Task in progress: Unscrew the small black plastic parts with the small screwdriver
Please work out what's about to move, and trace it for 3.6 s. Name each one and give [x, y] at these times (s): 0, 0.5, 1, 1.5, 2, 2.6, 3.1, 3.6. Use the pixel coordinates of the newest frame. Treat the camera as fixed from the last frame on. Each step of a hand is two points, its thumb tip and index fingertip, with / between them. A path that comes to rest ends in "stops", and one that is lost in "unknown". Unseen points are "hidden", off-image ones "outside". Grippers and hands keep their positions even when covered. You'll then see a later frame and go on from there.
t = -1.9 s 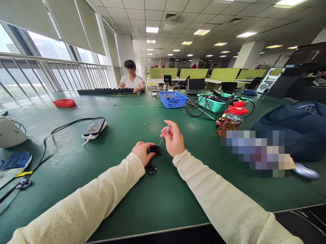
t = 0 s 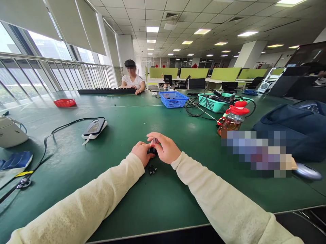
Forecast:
small clear-handled screwdriver: [154, 142] [159, 138] [158, 137] [161, 135] [169, 134] [168, 136] stops
black plastic housing: [152, 150] [154, 150] [154, 150] [155, 149] [150, 140] hidden hidden hidden
black plastic insert block: hidden hidden hidden hidden [154, 150] [154, 150] [154, 153] [128, 159]
left hand: [152, 155]/[153, 148] [152, 154]/[154, 145] [151, 154]/[154, 145] [150, 151]/[155, 144] [143, 145]/[150, 137] [153, 175]/[153, 143] [156, 156]/[158, 151] [124, 162]/[131, 156]
right hand: [155, 143]/[147, 136] [160, 137]/[154, 130] [159, 136]/[154, 130] [161, 133]/[160, 126] [171, 131]/[171, 123] [171, 131]/[170, 123] stops

